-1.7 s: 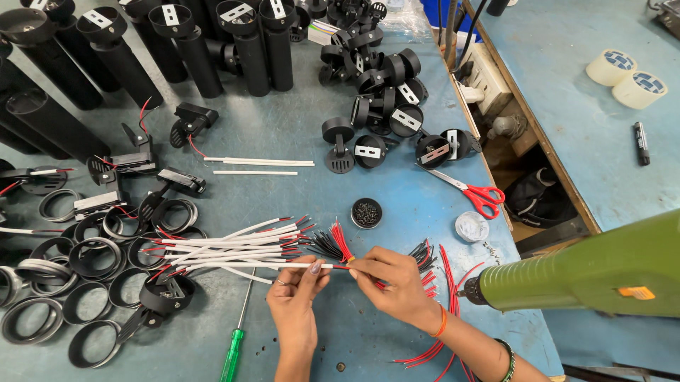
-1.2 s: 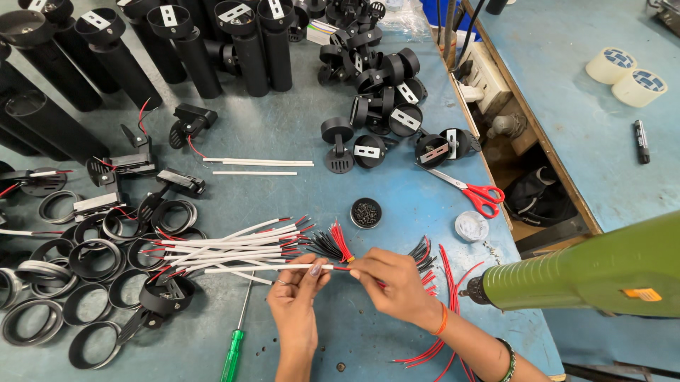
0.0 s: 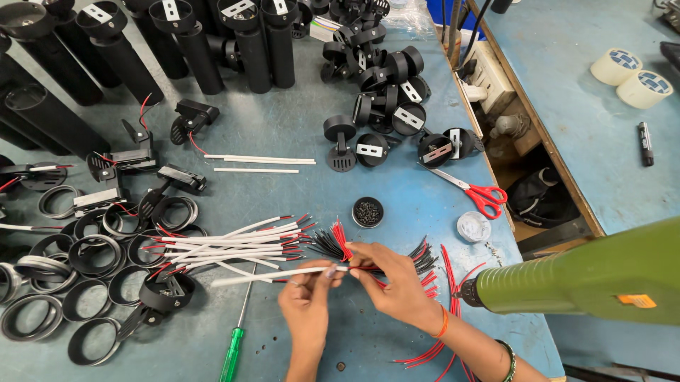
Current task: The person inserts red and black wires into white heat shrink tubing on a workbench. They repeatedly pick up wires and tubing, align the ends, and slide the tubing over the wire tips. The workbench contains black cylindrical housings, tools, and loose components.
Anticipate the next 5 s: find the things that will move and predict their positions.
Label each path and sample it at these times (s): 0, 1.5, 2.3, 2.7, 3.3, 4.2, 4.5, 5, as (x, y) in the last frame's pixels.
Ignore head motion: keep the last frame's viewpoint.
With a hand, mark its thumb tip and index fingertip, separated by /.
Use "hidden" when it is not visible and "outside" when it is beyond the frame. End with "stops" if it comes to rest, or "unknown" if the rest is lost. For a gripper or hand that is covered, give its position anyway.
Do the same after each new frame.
white heat shrink tube: (279, 274) (260, 279) (264, 277) (269, 277) (269, 277) (218, 259) (207, 252) (192, 259)
red and black wire pair: (335, 268) (283, 271) (272, 275) (269, 277) (268, 278) (218, 259) (207, 252) (192, 259)
left hand: (329, 269)/(329, 261) (310, 266)/(309, 259) (316, 265)/(316, 258) (319, 265)/(320, 259) (319, 265)/(321, 260) (272, 255)/(275, 255) (251, 244)/(254, 256) (264, 241)/(260, 255)
right hand: (353, 273)/(348, 242) (351, 271)/(348, 257) (355, 265)/(353, 259) (355, 261)/(349, 258) (354, 270)/(348, 258) (354, 269)/(353, 256) stops

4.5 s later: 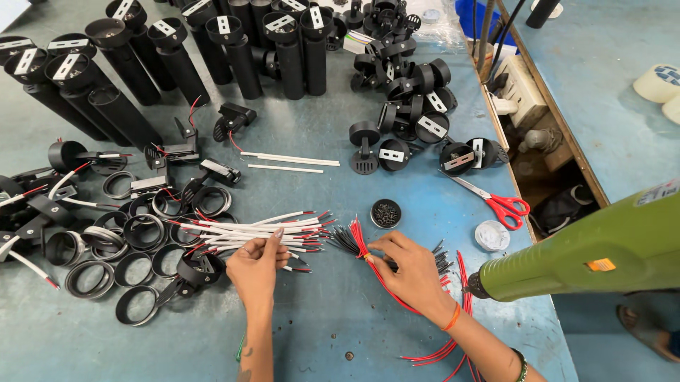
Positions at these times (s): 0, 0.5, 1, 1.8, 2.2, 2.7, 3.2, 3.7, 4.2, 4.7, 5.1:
white heat shrink tube: (240, 232) (227, 239) stops
red and black wire pair: (240, 232) (227, 239) stops
red and black wire pair: hidden hidden hidden hidden hidden hidden (359, 248) (359, 254) (342, 248) (330, 251) (332, 275)
left hand: (278, 230)/(280, 242) (290, 228)/(286, 241) (338, 238)/(335, 248) (353, 247)/(352, 243) (347, 244)/(350, 240) (349, 247)/(348, 247) (352, 252)/(351, 250) (344, 252)/(351, 243) (288, 237)/(291, 232) (244, 240)/(250, 237) (268, 248)/(277, 247)
right hand: (370, 258)/(371, 247) (365, 268)/(372, 250) (374, 258)/(376, 249) (372, 255)/(373, 243) (368, 262)/(367, 248) (367, 259)/(364, 243) (370, 259)/(358, 241) (362, 264)/(360, 249) (363, 260)/(360, 249) (364, 264)/(360, 255) (373, 252)/(371, 239)

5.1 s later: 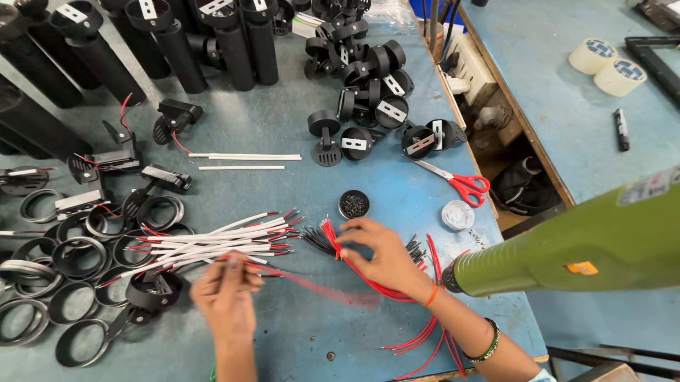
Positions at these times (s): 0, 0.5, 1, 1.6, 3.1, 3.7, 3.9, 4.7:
white heat shrink tube: (241, 168) (241, 168) (241, 168) (241, 168) (245, 170) (280, 175) (259, 212) (296, 239)
red and black wire pair: (303, 282) (345, 295) (345, 286) (345, 283) (381, 257) (382, 252) (372, 260) (371, 258)
left hand: (228, 261)/(238, 259) (298, 263)/(305, 259) (300, 262)/(286, 236) (296, 259)/(294, 243) (245, 174)/(246, 168) (280, 180)/(280, 164) (264, 211)/(266, 206) (307, 236)/(296, 231)
right hand: (344, 254)/(341, 241) (332, 284)/(318, 283) (330, 282)/(319, 285) (330, 279)/(317, 285) (355, 244)/(350, 247) (360, 241)/(352, 244) (353, 255)/(347, 256) (355, 251)/(351, 245)

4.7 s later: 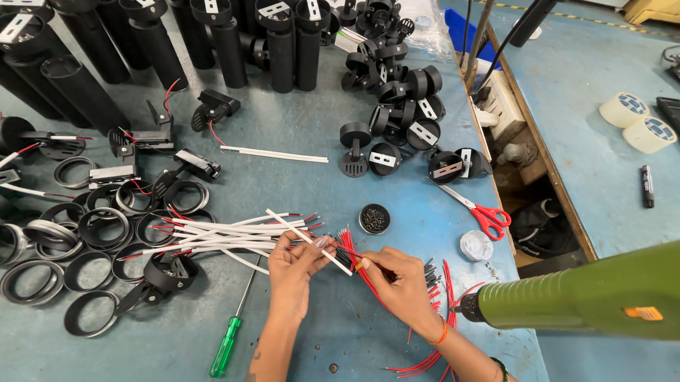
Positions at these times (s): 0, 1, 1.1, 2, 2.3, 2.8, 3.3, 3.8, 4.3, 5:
white heat shrink tube: (309, 242) (272, 236) (272, 235) (277, 232) (276, 233) (281, 236) (282, 234) (283, 231) (310, 235) (301, 237)
red and black wire pair: (380, 271) (375, 274) (375, 275) (370, 277) (367, 269) (360, 258) (354, 258) (344, 258) (349, 254) (336, 248)
left hand: (320, 241)/(309, 235) (282, 233)/(272, 228) (280, 232)/(271, 229) (288, 233)/(279, 224) (292, 234)/(279, 226) (302, 236)/(296, 224) (315, 239)/(306, 234) (319, 240)/(308, 225) (341, 251)/(345, 239) (332, 246)/(333, 239)
right hand: (365, 262)/(362, 255) (359, 270)/(358, 265) (359, 270)/(359, 266) (357, 279)/(357, 281) (361, 271)/(358, 269) (365, 263)/(361, 262) (364, 264)/(359, 266) (359, 268)/(356, 264) (365, 262)/(357, 270) (362, 267)/(354, 255)

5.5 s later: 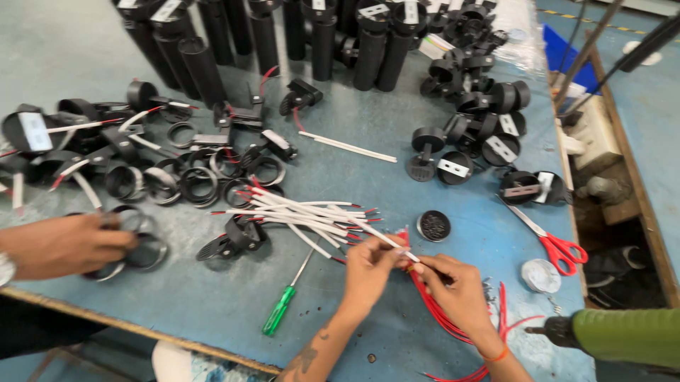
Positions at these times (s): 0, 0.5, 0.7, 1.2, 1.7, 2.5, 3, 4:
white heat shrink tube: (377, 235) (352, 226) (368, 230) (362, 229) (362, 229) (335, 217) (316, 212) hidden
red and black wire pair: (402, 250) (380, 236) (385, 239) (372, 233) (362, 229) (335, 217) (316, 212) hidden
left hand: (398, 247)/(401, 241) (388, 241)/(389, 234) (400, 248)/(402, 242) (393, 245)/(394, 238) (395, 245)/(396, 239) (370, 228)/(371, 225) (340, 214)/(345, 227) (343, 158)/(347, 150)
right hand: (417, 269)/(412, 259) (423, 267)/(416, 262) (422, 267)/(416, 261) (422, 266)/(421, 261) (423, 270)/(422, 266) (422, 270)/(422, 260) stops

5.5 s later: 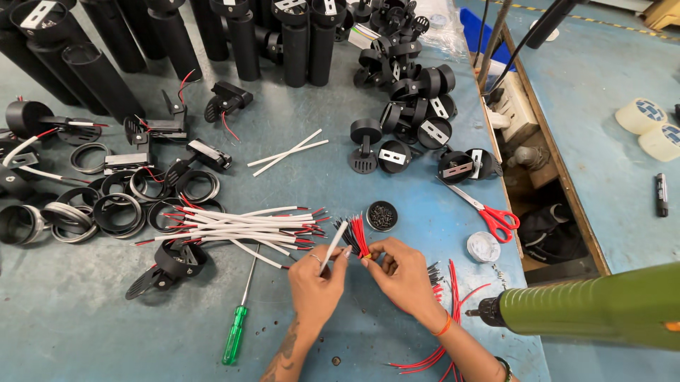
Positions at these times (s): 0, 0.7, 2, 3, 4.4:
banded bundle of red and black wires: (368, 256) (368, 265) (372, 268) (366, 272) (366, 272)
white heat shrink tube: (330, 249) (336, 247) (347, 255) (271, 262) (298, 242)
red and black wire pair: hidden (359, 264) (362, 264) (321, 298) (381, 279)
left hand: (346, 251)/(342, 250) (352, 255)/(344, 258) (352, 260)/(355, 256) (286, 243)/(294, 243) (303, 242)/(306, 225)
right hand: (365, 263)/(370, 252) (356, 271)/(364, 259) (357, 269)/(358, 253) (399, 243)/(380, 246) (360, 272)/(352, 270)

